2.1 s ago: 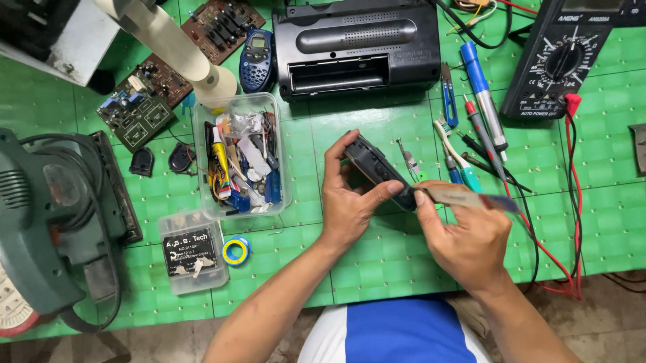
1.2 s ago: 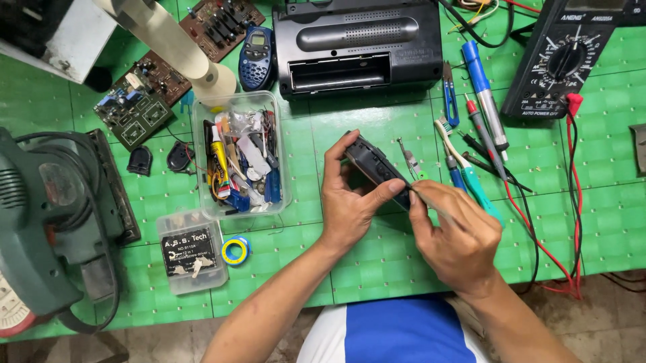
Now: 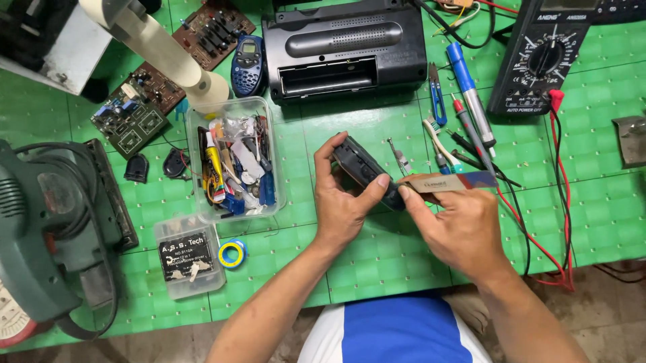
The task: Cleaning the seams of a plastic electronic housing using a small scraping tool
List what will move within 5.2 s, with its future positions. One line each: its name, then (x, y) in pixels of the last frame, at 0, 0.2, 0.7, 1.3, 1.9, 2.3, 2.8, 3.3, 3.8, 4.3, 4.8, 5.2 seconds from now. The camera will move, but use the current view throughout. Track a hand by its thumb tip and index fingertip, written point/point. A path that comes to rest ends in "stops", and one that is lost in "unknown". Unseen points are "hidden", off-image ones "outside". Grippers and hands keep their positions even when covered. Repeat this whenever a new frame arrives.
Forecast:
flat metal scraping tool with red and blue end: (447, 183) (447, 184) (444, 186) (417, 219) (410, 214) (420, 212) (427, 188) (432, 158) (450, 179) (460, 197) (438, 220) (432, 253)
right hand: (398, 180)/(419, 201) (398, 183)/(421, 210) (399, 184)/(406, 199) (391, 193)/(391, 197) (395, 193)/(394, 197) (392, 190)/(390, 197) (391, 186)/(409, 199) (400, 191)/(434, 198) (406, 191)/(423, 208) (415, 202)/(415, 209) (409, 206)/(409, 211) (408, 214)/(407, 212)

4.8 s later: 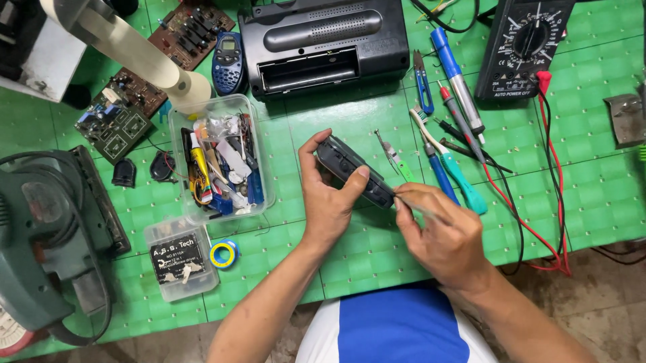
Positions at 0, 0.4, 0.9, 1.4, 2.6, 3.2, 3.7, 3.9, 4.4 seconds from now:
small dark gray plastic electronic housing: (355, 171) (352, 171) (343, 168) (343, 167) (340, 165) (344, 166) (337, 165) stops
flat metal scraping tool with red and blue end: (424, 211) (418, 245) (425, 230) (437, 216) (435, 209) (419, 212) (407, 239) (420, 222) (419, 223)
left hand: (365, 171)/(325, 134) (362, 167)/(323, 133) (346, 157)/(315, 130) (349, 155)/(314, 129) (342, 150)/(316, 127) (347, 153)/(316, 127) (338, 149)/(314, 128) (334, 148)/(313, 128) (332, 149)/(315, 129)
right hand: (394, 198)/(394, 203) (393, 206)/(392, 204) (388, 195)/(389, 197) (392, 188)/(392, 191) (384, 189)/(384, 193) (390, 191)/(386, 197) (382, 195)/(378, 196) (379, 189)/(377, 192) (373, 196)/(374, 197)

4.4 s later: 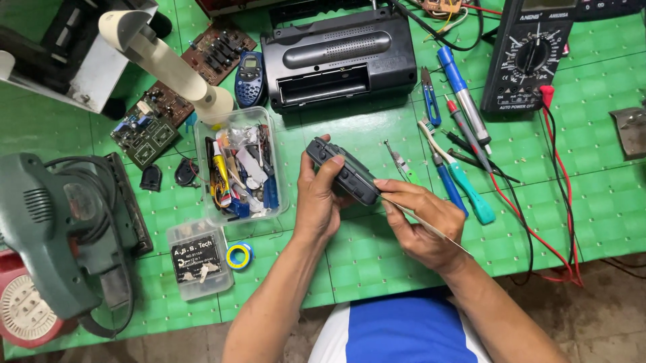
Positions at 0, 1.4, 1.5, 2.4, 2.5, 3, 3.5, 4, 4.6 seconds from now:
flat metal scraping tool with red and blue end: (425, 225) (420, 227) (421, 226) (453, 210) (451, 211) (435, 222) (423, 225) (441, 214) (437, 223)
left hand: (343, 156)/(328, 138) (342, 156)/(325, 137) (343, 156)/(325, 137) (335, 154)/(327, 136) (331, 153)/(328, 137) (328, 152)/(333, 138) (329, 154)/(333, 139) (328, 152)/(331, 136) (325, 150)/(335, 137)
right hand: (381, 198)/(382, 200) (385, 194)/(387, 199) (386, 193)/(389, 200) (399, 193)/(400, 196) (401, 195)/(402, 199) (390, 198)/(390, 200) (386, 195)/(389, 197) (397, 192)/(399, 199) (399, 197)/(398, 199)

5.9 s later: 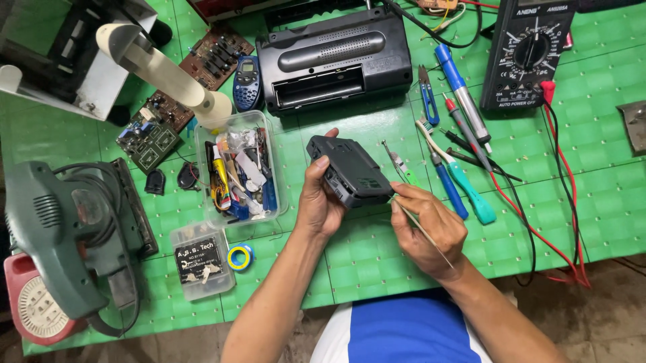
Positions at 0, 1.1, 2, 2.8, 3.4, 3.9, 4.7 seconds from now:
small dark gray plastic electronic housing: (349, 171) (343, 170) (340, 175) (350, 176) (352, 177) (358, 175) (363, 177)
flat metal scraping tool with red and blue end: (424, 233) (404, 209) (416, 228) (432, 193) (426, 184) (421, 183) (416, 182)
left hand: (327, 158)/(333, 132) (366, 192)/(322, 131) (378, 191)/(306, 147) (381, 194)/(320, 149) (377, 193)/(327, 152) (376, 187)/(335, 147) (385, 186)/(342, 150)
right hand: (392, 198)/(394, 202) (356, 187)/(361, 188) (371, 193)/(377, 193) (375, 181)/(379, 184) (372, 176)/(381, 185) (372, 173)/(379, 186) (371, 166)/(377, 181)

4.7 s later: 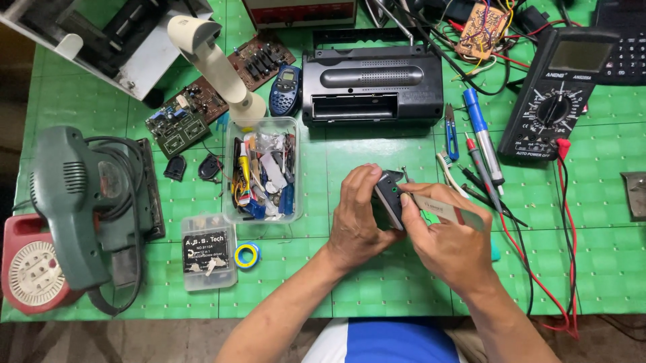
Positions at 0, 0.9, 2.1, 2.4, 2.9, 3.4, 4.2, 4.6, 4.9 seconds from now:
small dark gray plastic electronic housing: (391, 198) (389, 196) (388, 198) (389, 197) (387, 196) (382, 194) (380, 186) (383, 180) (393, 183)
flat metal scraping tool with red and blue end: (445, 211) (435, 212) (456, 194) (456, 187) (451, 181) (443, 194) (456, 217) (423, 238) (440, 251)
left hand: (408, 210)/(378, 169) (399, 201)/(374, 169) (407, 208)/(373, 170) (403, 207)/(374, 170) (397, 206)/(378, 168) (388, 203)/(380, 172) (383, 203)/(371, 168) (381, 207)/(383, 174) (390, 202)/(394, 176)
right hand: (404, 189)/(407, 203) (406, 189)/(407, 201) (398, 188)/(404, 197) (396, 182)/(401, 193) (397, 180)/(404, 193) (403, 186)/(405, 202) (401, 212)/(400, 210) (390, 223)/(389, 216) (400, 224)/(399, 219)

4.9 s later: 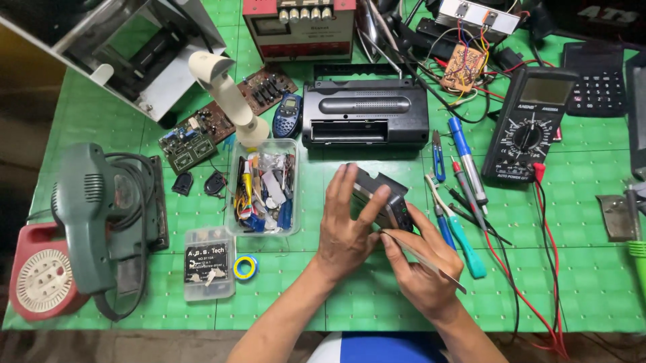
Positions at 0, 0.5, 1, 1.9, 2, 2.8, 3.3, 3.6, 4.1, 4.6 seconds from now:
small dark gray plastic electronic housing: (382, 198) (375, 203) (369, 198) (367, 198) (367, 198) (365, 198) (365, 199) (369, 202) stops
flat metal scraping tool with red and blue end: (424, 260) (424, 282) (452, 253) (428, 251) (422, 255) (435, 252) (436, 253) (446, 236) (447, 234) (436, 227)
left hand: (380, 217)/(380, 190) (361, 204)/(357, 183) (367, 196)/(356, 173) (361, 195)/(354, 182) (362, 196)/(354, 182) (365, 200)/(351, 182) (367, 202)/(351, 184) (370, 205)/(352, 180) (371, 205)/(350, 178) (377, 212)/(347, 174)
right hand: (387, 235)/(386, 231) (389, 250)/(391, 247) (404, 228)/(404, 226) (391, 218)/(392, 217) (391, 220)/(393, 217) (395, 223)/(398, 220) (396, 224)/(396, 223) (403, 229)/(400, 219) (405, 226)/(402, 216) (406, 227)/(405, 222)

